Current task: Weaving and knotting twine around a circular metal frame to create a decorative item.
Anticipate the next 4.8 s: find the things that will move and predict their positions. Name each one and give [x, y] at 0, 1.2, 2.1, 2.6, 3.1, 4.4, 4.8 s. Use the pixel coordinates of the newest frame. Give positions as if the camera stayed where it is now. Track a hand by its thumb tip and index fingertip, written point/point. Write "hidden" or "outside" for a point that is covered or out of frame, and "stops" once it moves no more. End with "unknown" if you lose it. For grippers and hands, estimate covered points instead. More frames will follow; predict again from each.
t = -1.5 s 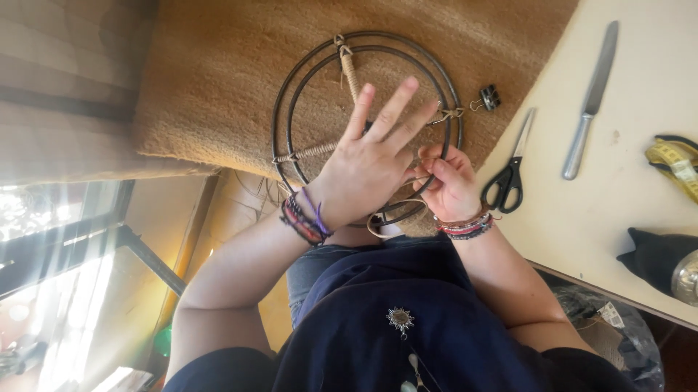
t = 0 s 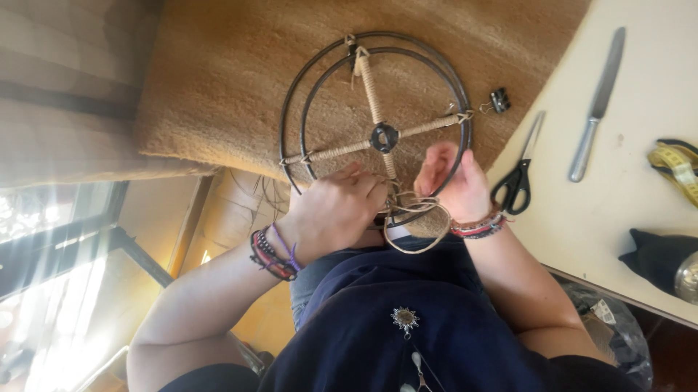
left hand: [384, 200]/[379, 193] [405, 209]/[384, 212] [425, 221]/[414, 217] [359, 209]/[348, 207] [387, 213]/[377, 209] [437, 175]/[424, 174] [376, 206]/[372, 224]
right hand: [469, 153]/[431, 158] [445, 160]/[445, 157] [451, 150]/[447, 150] [461, 151]/[437, 162] [393, 189]/[380, 185] [432, 171]/[438, 175] [432, 172]/[416, 163]

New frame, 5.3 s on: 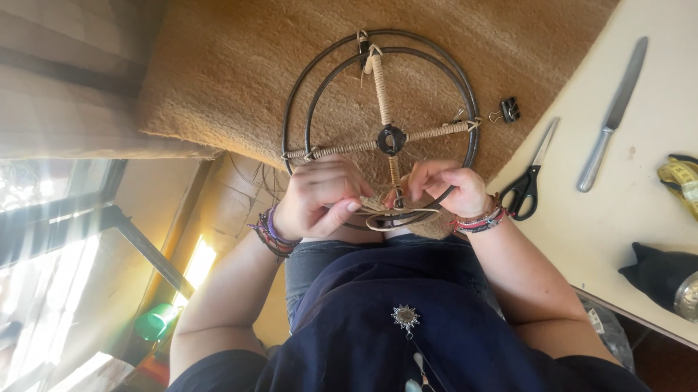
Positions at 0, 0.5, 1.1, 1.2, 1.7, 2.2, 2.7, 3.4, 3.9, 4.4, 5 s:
long beige twine strand: [397, 211] [400, 206] [411, 208] [412, 210] [421, 206] [415, 211] [410, 207] [403, 204] [404, 205] [407, 202] [411, 200]
black binder clip: [509, 110] [509, 110] [509, 110] [509, 110] [509, 110] [509, 110] [509, 110] [509, 110] [509, 110] [509, 100] [473, 137]
left hand: [361, 200]/[356, 211] [379, 211]/[370, 202] [385, 215]/[393, 207] [382, 206]/[394, 198] [400, 180]/[421, 152] [417, 200]/[414, 203] [405, 224]/[377, 221] [364, 213]/[361, 207] [379, 211]/[367, 203] [385, 210]/[373, 203] [382, 195]/[378, 196]
right hand: [449, 178]/[409, 201] [457, 184]/[380, 179] [427, 174]/[431, 185] [430, 171]/[435, 186] [437, 177]/[443, 184] [449, 174]/[409, 182] [455, 156]/[415, 201] [453, 157]/[427, 166] [457, 158]/[424, 167] [496, 125]/[497, 106] [486, 141]/[486, 144]

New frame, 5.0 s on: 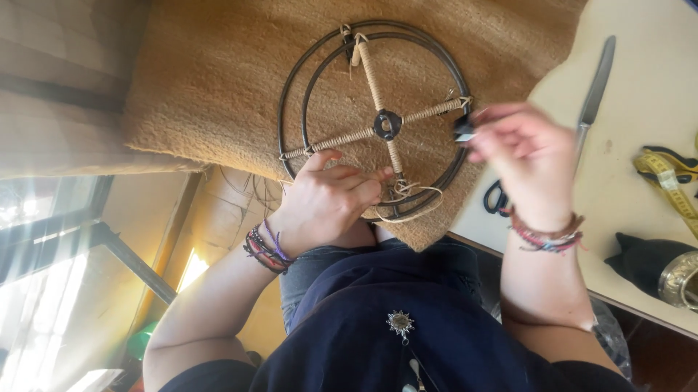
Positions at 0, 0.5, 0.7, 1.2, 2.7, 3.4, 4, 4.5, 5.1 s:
long beige twine strand: [408, 194] [398, 194] [397, 197] [407, 192] [477, 195] [442, 207] [435, 209] [437, 191] [407, 245]
black binder clip: [465, 130] [392, 160] [395, 155] [388, 162] stops
left hand: [380, 189]/[375, 191] [384, 198]/[375, 192] [382, 196]/[373, 192] [363, 200]/[361, 175] [369, 244]/[379, 215] [345, 257]/[353, 249] [367, 259]/[368, 250] [411, 306]/[401, 286] [361, 251]/[355, 249]
right hand: [478, 132]/[478, 134] [400, 154]/[403, 148] [396, 161]/[406, 143] [439, 185]/[440, 168] [505, 246]/[515, 237] [485, 273]/[502, 264] [444, 275]/[467, 266] [401, 280]/[423, 272] [440, 256]/[445, 252]

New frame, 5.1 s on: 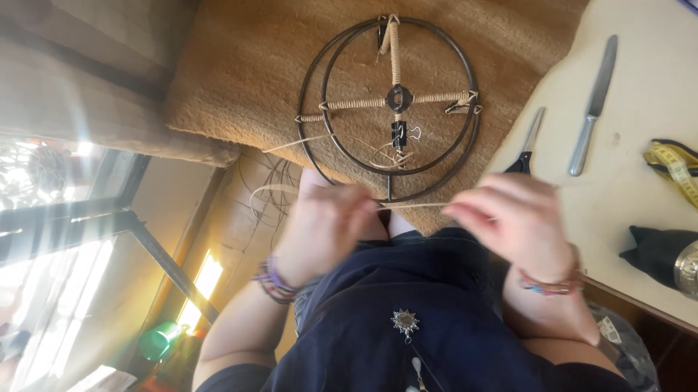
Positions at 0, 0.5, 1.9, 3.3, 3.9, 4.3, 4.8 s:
long beige twine strand: [417, 205] [369, 165] [402, 178] [457, 142] [430, 183] [430, 186] [441, 152]
left hand: [373, 208]/[368, 210] [303, 165]/[290, 183] [397, 179]/[397, 172] [423, 240]/[423, 181] [335, 181]/[346, 169] [330, 174]/[321, 180] [381, 297]/[414, 217]
right hand: [447, 210]/[451, 208] [429, 173]/[425, 174] [413, 177]/[412, 165] [411, 212]/[444, 216] [487, 198]/[501, 199] [513, 192]/[520, 200] [435, 210]/[451, 212]

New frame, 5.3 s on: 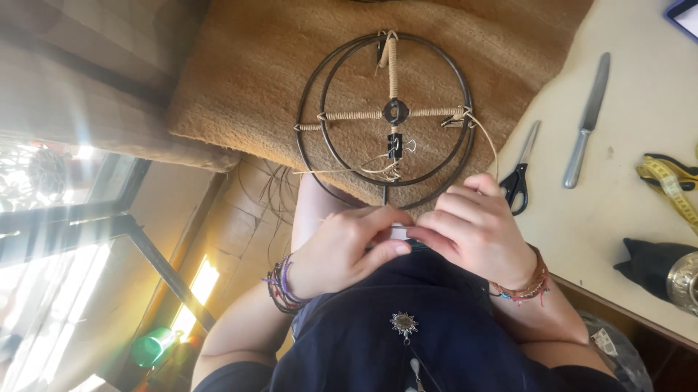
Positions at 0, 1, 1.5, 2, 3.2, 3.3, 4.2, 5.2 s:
long beige twine strand: [486, 136] [375, 163] [414, 151] [396, 182] [420, 193] [433, 214] [443, 159] [425, 205]
left hand: [411, 246]/[412, 225] [355, 175]/[350, 175] [413, 179]/[412, 163] [395, 180]/[393, 176] [348, 192]/[343, 196] [374, 211]/[373, 178] [418, 239]/[418, 193] [341, 205]/[342, 201]
right hand: [406, 225]/[419, 225] [388, 179]/[385, 172] [414, 170]/[419, 162] [402, 189]/[403, 181] [486, 194]/[503, 201] [459, 212]/[475, 210] [423, 230]/[436, 226] [474, 215]/[483, 212]

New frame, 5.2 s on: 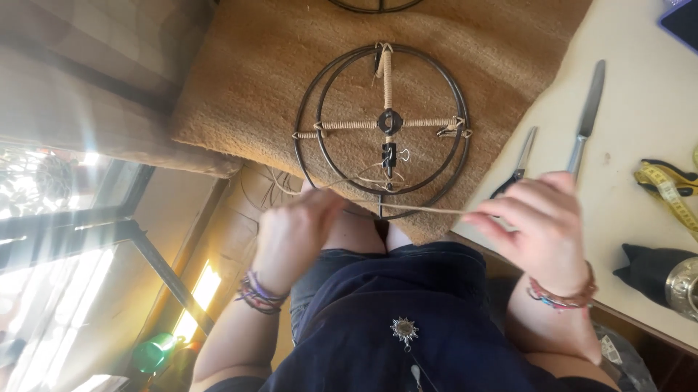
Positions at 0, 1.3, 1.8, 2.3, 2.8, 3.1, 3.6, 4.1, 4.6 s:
long beige twine strand: [420, 209] [376, 177] [409, 160] [396, 185] [422, 165] [417, 179] [421, 206] [417, 192] [424, 222]
left hand: [339, 209]/[339, 205] [353, 179]/[350, 180] [405, 176]/[417, 170] [391, 189]/[387, 186] [357, 176]/[357, 173] [367, 210]/[372, 203] [355, 208]/[362, 204] [327, 192]/[325, 192] [385, 235]/[391, 202]
right hand: [468, 219]/[477, 216] [386, 191]/[376, 178] [402, 179]/[405, 180] [408, 192]/[405, 177] [493, 182]/[484, 197] [437, 210]/[446, 208] [466, 210]/[483, 211] [488, 206]/[496, 212] [445, 221]/[454, 221]

